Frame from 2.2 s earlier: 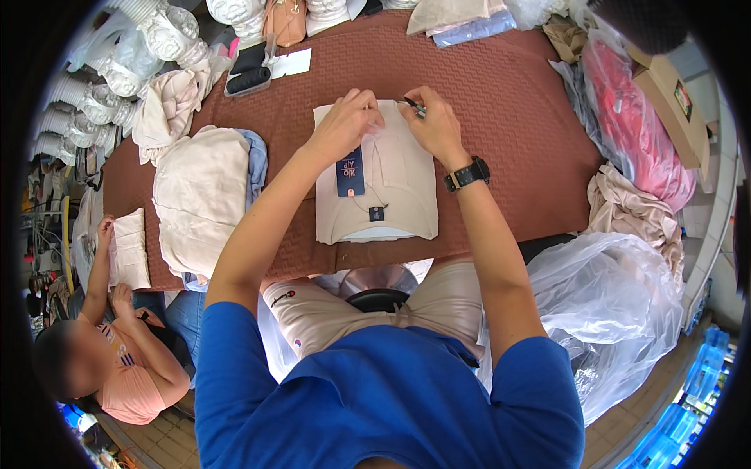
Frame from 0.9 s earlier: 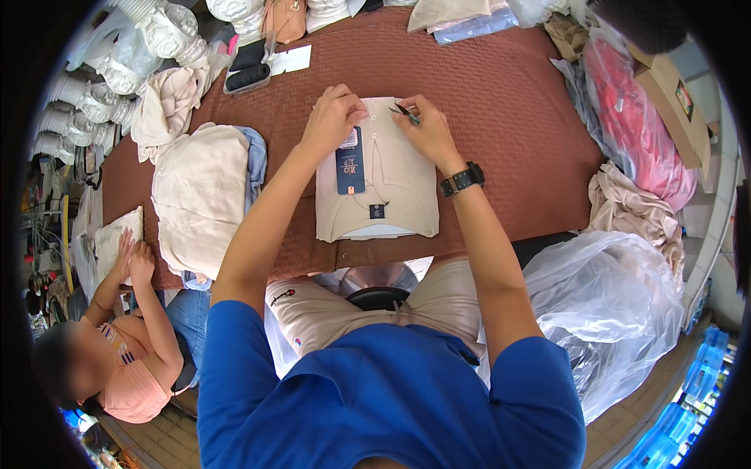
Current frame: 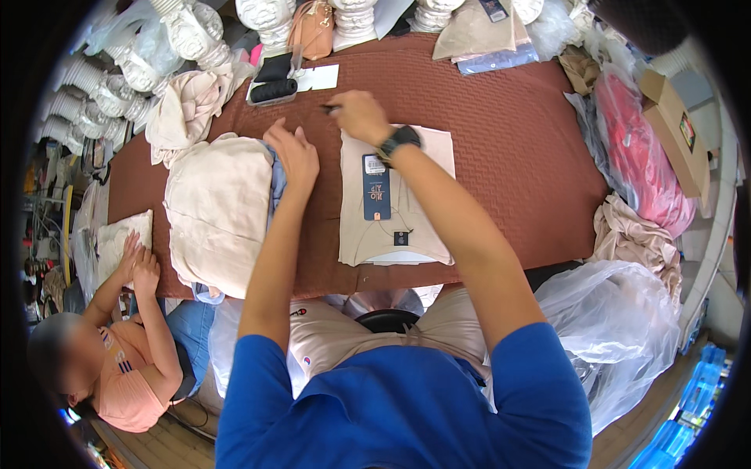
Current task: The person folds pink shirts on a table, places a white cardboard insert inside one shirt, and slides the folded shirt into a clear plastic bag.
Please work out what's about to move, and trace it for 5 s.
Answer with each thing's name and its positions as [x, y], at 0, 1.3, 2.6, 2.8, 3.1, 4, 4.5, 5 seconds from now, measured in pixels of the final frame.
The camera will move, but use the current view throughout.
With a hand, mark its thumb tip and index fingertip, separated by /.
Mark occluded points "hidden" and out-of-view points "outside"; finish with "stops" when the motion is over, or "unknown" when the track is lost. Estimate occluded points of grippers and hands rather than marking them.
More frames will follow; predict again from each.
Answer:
green thread snips: [332, 108] [289, 113] stops
clear plastic shirt bag: hidden hidden [507, 308] [452, 146] [374, 28] [384, 113] [384, 113] [391, 100]
left hand: [293, 131]/[280, 117] [380, 199]/[376, 175] [434, 241]/[428, 203] [338, 196]/[318, 179] [333, 184]/[314, 169] [352, 229]/[348, 222] [356, 205]/[349, 190] [390, 145]/[404, 142]
right hand: [336, 114]/[334, 106] [563, 119]/[572, 107] [545, 208]/[541, 207] [511, 38]/[508, 36] [476, 5]/[476, 4] [434, 226]/[438, 214] [437, 203]/[454, 179] [448, 134]/[449, 133]

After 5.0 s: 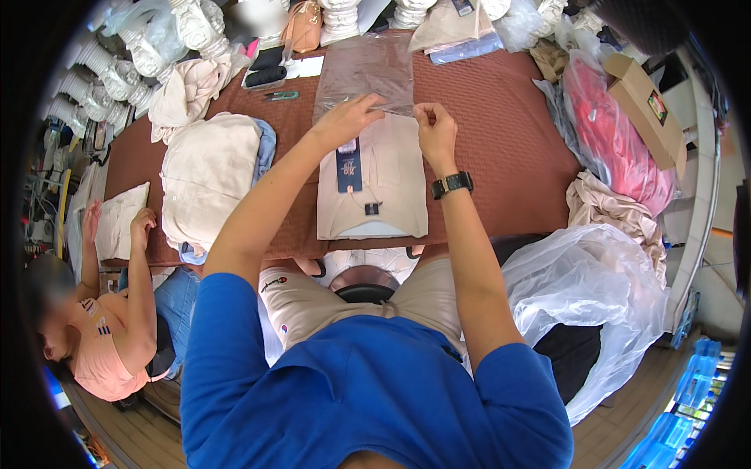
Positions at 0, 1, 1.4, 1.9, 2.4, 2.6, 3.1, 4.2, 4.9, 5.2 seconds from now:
clear plastic shirt bag: [365, 76] [372, 66] [371, 78] [364, 81] [369, 79] [373, 81] [377, 88] [379, 97] [371, 110] [371, 110]
left hand: [367, 120]/[378, 118] [340, 89]/[366, 72] [361, 126]/[390, 108] [379, 119]/[410, 100] [392, 127]/[427, 112] [393, 131]/[430, 116] [391, 138]/[432, 127] [386, 151]/[419, 141] [337, 194]/[324, 189] [322, 179]/[331, 184]
right hand: [418, 110]/[419, 110] [394, 140]/[399, 121] [406, 138]/[414, 121] [402, 120]/[402, 102] [407, 120]/[409, 105] [411, 125]/[412, 112] [419, 134]/[424, 124] [406, 146]/[404, 138] [397, 183]/[401, 178] [402, 178]/[399, 179]

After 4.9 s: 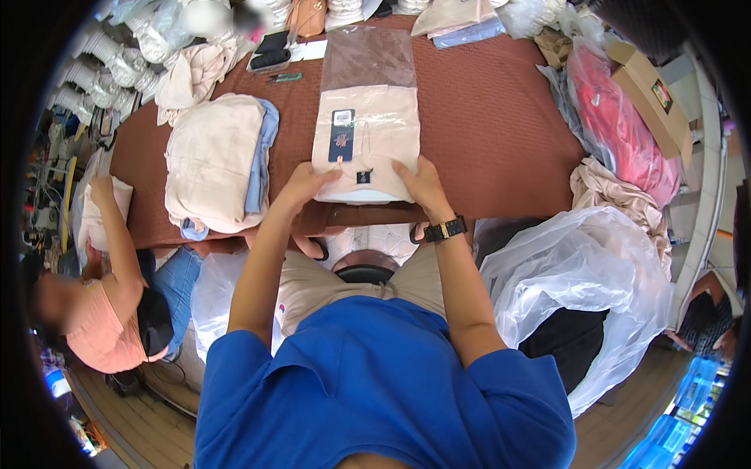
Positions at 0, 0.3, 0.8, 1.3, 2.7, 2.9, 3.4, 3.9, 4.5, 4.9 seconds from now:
folded pale pink shirt with navy tag: [367, 143] [363, 143] [359, 134] [357, 134] [355, 134] [359, 128] [366, 116] [374, 118] [379, 125] [380, 126]
clear plastic shirt bag: [368, 84] [368, 84] [368, 84] [368, 84] [371, 80] [376, 76] [382, 72] [389, 81] [396, 88] [395, 88]
left hand: [337, 172]/[324, 167] [322, 155]/[331, 162] [285, 156]/[330, 139] [349, 157]/[330, 140] [360, 170]/[337, 152] [363, 164]/[338, 145] [373, 152]/[349, 131] [383, 151]/[353, 129] [349, 144]/[374, 131] [362, 147]/[364, 139]
right hand: [397, 161]/[401, 157] [402, 156]/[399, 158] [396, 153]/[396, 158] [388, 159]/[401, 163] [386, 119]/[378, 104] [385, 120]/[380, 105] [389, 128]/[376, 103] [396, 147]/[386, 114] [384, 129]/[383, 112] [382, 132]/[375, 121]

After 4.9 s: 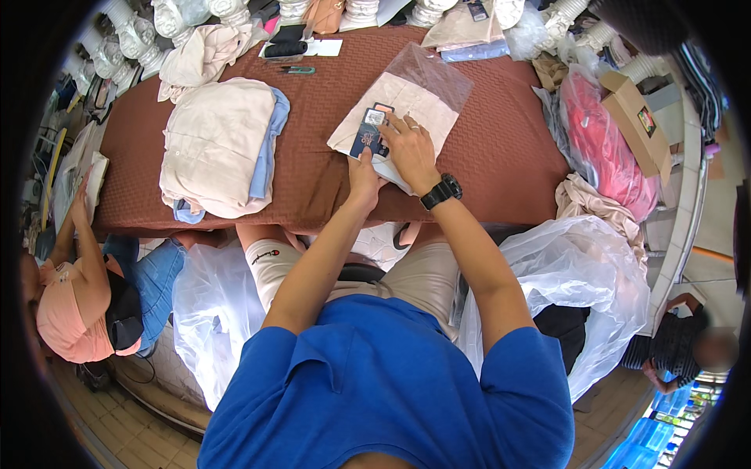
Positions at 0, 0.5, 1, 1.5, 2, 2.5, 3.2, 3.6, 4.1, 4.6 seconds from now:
folded pale pink shirt with navy tag: [394, 127] [397, 128] [396, 129] [399, 127] [397, 125] [395, 126] [399, 119] [403, 120] [403, 119] [391, 85]
clear plastic shirt bag: [415, 93] [418, 93] [420, 92] [422, 91] [420, 93] [413, 92] [423, 94] [423, 102] [409, 126] [405, 97]
left hand: [368, 146]/[369, 140] [360, 146]/[382, 141] [375, 148]/[366, 151] [362, 154]/[352, 147] [379, 131]/[368, 127] [364, 163]/[364, 163] [393, 148]/[373, 125] [398, 153]/[381, 126] [391, 148]/[385, 131] [395, 103]/[387, 88]
right hand: [392, 134]/[387, 122] [403, 115]/[402, 113] [398, 127]/[395, 123] [394, 129]/[392, 125] [393, 129]/[390, 124] [392, 133]/[390, 126] [397, 141]/[391, 127] [390, 151]/[386, 136] [364, 182]/[358, 163] [373, 169]/[375, 149]

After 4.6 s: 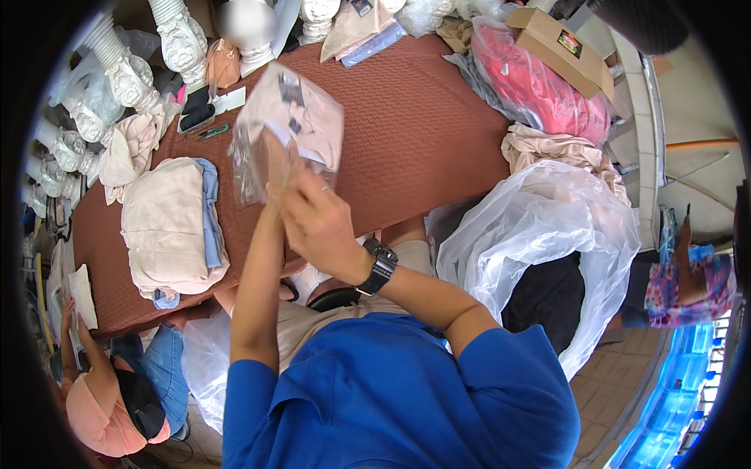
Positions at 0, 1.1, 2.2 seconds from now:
folded pale pink shirt with navy tag: [293, 117] [292, 145] [294, 146]
clear plastic shirt bag: [287, 135] [297, 170] [298, 172]
left hand: [301, 134]/[291, 121] [341, 200]/[338, 175] [274, 215]/[266, 188]
right hand: [292, 210]/[284, 192] [351, 179]/[350, 171] [331, 213]/[320, 182]

